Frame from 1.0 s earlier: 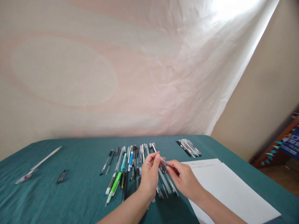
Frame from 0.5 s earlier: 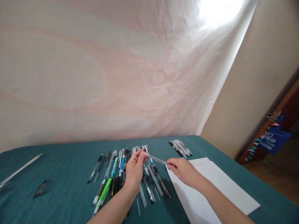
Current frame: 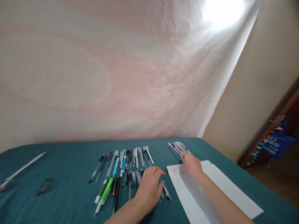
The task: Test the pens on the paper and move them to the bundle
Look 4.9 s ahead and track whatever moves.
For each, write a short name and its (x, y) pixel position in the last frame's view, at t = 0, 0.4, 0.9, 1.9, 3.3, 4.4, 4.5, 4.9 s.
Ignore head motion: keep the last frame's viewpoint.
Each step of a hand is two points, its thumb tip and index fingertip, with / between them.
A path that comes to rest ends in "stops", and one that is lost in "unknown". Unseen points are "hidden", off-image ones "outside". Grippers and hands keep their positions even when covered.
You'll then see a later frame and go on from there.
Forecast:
clear pen with black grip: (165, 189) (165, 189) (165, 189) (161, 180) (159, 169) (155, 170) (155, 171) (156, 173)
thin ink refill with metal tip: hidden hidden hidden (155, 176) (148, 158) (138, 148) (139, 148) (147, 152)
left hand: (162, 183)/(167, 177) (162, 185)/(167, 181) (161, 181)/(165, 179) (152, 171)/(157, 170) (146, 151)/(147, 154) (136, 145)/(137, 147) (138, 145)/(138, 147) (148, 150)/(147, 152)
right hand: (183, 157)/(184, 159) (180, 156)/(183, 158) (178, 154)/(181, 154) (165, 182)/(163, 176) (162, 176)/(161, 175) (161, 179)/(158, 176) stops

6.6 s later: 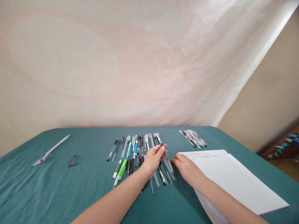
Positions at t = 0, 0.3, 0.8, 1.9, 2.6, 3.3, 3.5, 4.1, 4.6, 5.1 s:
clear pen with black grip: (168, 160) (170, 162) (176, 174) (175, 162) (172, 171) stops
small silver pen nose cone: (172, 160) (174, 152) (181, 148) (179, 151) (180, 151) (179, 150) stops
left hand: (166, 147)/(167, 145) (168, 148)/(170, 146) (181, 159)/(184, 166) (180, 157)/(182, 162) (179, 154)/(179, 160) (180, 155)/(178, 158) (179, 155)/(177, 158) (179, 156)/(177, 159) stops
right hand: (175, 163)/(171, 166) (178, 155)/(172, 152) (185, 145)/(183, 142) (182, 151)/(179, 144) (182, 151)/(175, 150) (181, 151)/(177, 152) (181, 150)/(175, 147) (180, 151)/(175, 151) stops

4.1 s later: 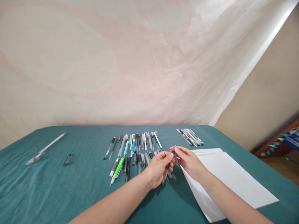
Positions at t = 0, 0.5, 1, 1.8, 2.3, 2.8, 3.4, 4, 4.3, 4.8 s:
clear pen with black grip: (168, 168) (167, 169) (166, 169) (191, 147) (209, 150) (211, 154) stops
small silver pen nose cone: (175, 148) (175, 149) (174, 149) (173, 135) (193, 146) (194, 152) (196, 155) stops
left hand: (176, 154)/(174, 157) (176, 155)/(174, 159) (176, 155)/(173, 159) (179, 160)/(184, 163) (190, 189)/(191, 175) (192, 191)/(193, 178) stops
right hand: (176, 150)/(172, 149) (176, 150)/(171, 149) (175, 150)/(171, 149) (186, 148)/(181, 142) (204, 146)/(196, 146) (198, 152)/(199, 154) (200, 153)/(202, 157) stops

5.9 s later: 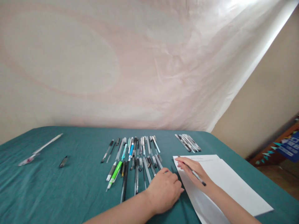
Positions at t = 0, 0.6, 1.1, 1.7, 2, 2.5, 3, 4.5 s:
clear pen with black grip: (192, 171) (169, 161) (176, 164) (179, 174) (178, 172) (176, 174) (180, 179) (164, 154)
small silver pen nose cone: hidden hidden (172, 144) (161, 156) hidden hidden hidden hidden
clear and black pen cap: hidden (158, 158) (158, 157) (156, 151) (160, 155) (159, 156) (162, 157) (151, 144)
left hand: (184, 192)/(179, 190) (156, 150)/(159, 153) (165, 156)/(164, 153) (155, 146)/(156, 149) (158, 149)/(159, 151) (165, 155)/(162, 153) (171, 159)/(164, 155) (158, 147)/(151, 140)
right hand: (181, 164)/(175, 161) (164, 160)/(162, 154) (167, 158)/(168, 151) (169, 167)/(166, 161) (168, 165)/(168, 163) (168, 166)/(167, 166) (169, 167)/(169, 169) (167, 163)/(162, 156)

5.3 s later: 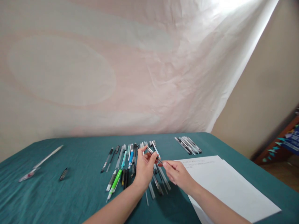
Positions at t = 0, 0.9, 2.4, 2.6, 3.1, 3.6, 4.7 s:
clear pen with black grip: (160, 161) (191, 141) (197, 146) stops
clear and black pen cap: (150, 151) (184, 133) hidden hidden hidden hidden hidden
frosted translucent pen barrel: (164, 177) (164, 177) (164, 177) (161, 174) (161, 166) (159, 164) (150, 157)
thin black ink refill: (163, 181) (163, 181) (163, 181) (163, 181) (163, 181) (163, 181) (160, 172)
left hand: (157, 153)/(150, 147) (164, 171)/(167, 167) (152, 153)/(154, 159) (155, 154)/(155, 160) (154, 155)/(155, 157) (159, 155)/(158, 155) (144, 150)/(147, 151)
right hand: (164, 163)/(162, 173) (195, 145)/(194, 148) (170, 160)/(169, 157) (163, 174)/(162, 166) (166, 171)/(164, 165) (163, 165)/(164, 161) (166, 176)/(168, 180)

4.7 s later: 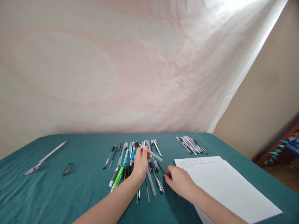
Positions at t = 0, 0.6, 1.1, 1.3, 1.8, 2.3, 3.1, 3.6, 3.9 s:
frosted translucent pen barrel: (153, 154) (146, 150) (144, 150) (145, 150) (152, 153) (154, 150) (156, 152) stops
thin black ink refill: (162, 170) (165, 164) (168, 158) (168, 159) (169, 159) (157, 150) (157, 152) stops
small dark pen end plug: hidden hidden hidden hidden hidden hidden (160, 171) (167, 161) (170, 155)
left hand: (146, 148)/(149, 149) (139, 147)/(141, 149) (137, 148)/(139, 148) (138, 148)/(140, 148) (147, 148)/(149, 150) (148, 150)/(148, 150) (150, 151)/(150, 151) stops
right hand: (167, 174)/(169, 178) (170, 168)/(171, 172) (177, 162)/(173, 167) (176, 162)/(173, 167) (178, 161)/(172, 161) (169, 166)/(163, 165) (163, 172)/(160, 174) (170, 163)/(168, 162) (173, 157)/(172, 157)

